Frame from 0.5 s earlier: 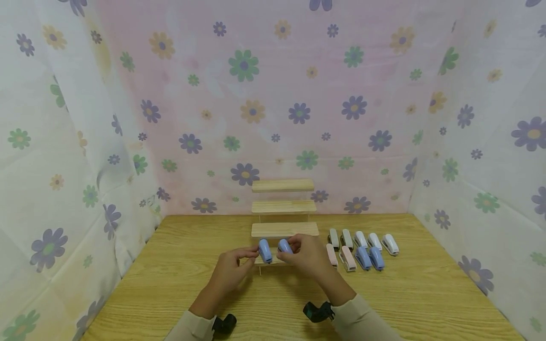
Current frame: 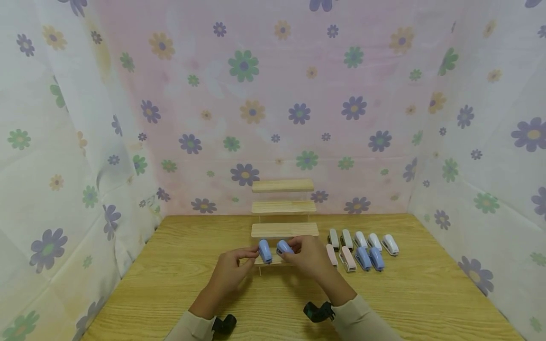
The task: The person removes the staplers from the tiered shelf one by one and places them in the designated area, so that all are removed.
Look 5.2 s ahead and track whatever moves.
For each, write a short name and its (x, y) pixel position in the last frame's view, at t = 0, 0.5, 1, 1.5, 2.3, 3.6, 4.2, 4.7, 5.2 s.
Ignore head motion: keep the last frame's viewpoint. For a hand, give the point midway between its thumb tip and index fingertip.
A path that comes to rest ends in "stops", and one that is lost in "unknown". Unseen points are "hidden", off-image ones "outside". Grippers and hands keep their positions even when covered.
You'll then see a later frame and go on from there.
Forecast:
blue mini stapler: (285, 249) (286, 248) (297, 247) (318, 246) (346, 243) (388, 247) (390, 255) stops
right hand: (287, 253) (289, 251) (300, 251) (321, 248) (351, 246) (395, 248) (397, 259) stops

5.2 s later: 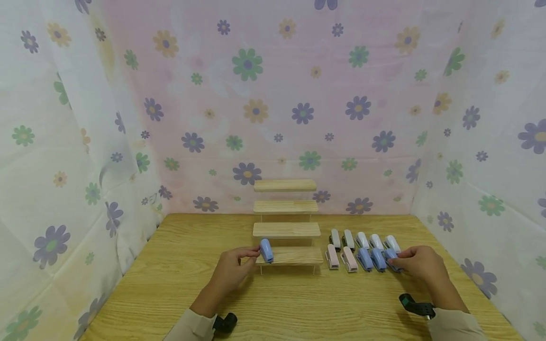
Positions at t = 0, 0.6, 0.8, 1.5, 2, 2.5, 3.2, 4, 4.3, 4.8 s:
right hand: (399, 262) (399, 263) (400, 262) (387, 248) (357, 238) (319, 231) (283, 242) (267, 252) (269, 251) (271, 252)

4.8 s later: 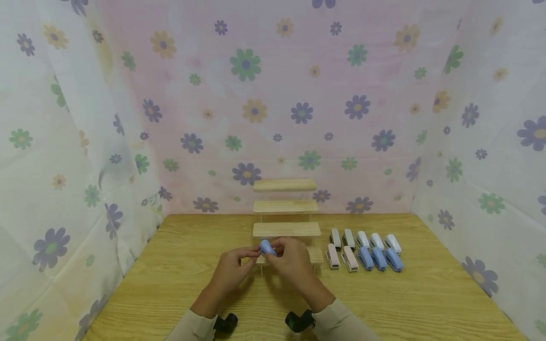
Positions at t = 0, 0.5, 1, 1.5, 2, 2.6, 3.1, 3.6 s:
blue mini stapler: (268, 248) (281, 247) (312, 241) (342, 239) (381, 237) (409, 247) (414, 254) hidden
right hand: (272, 252) (286, 248) (318, 242) (350, 240) (389, 238) (417, 248) (421, 257) unknown

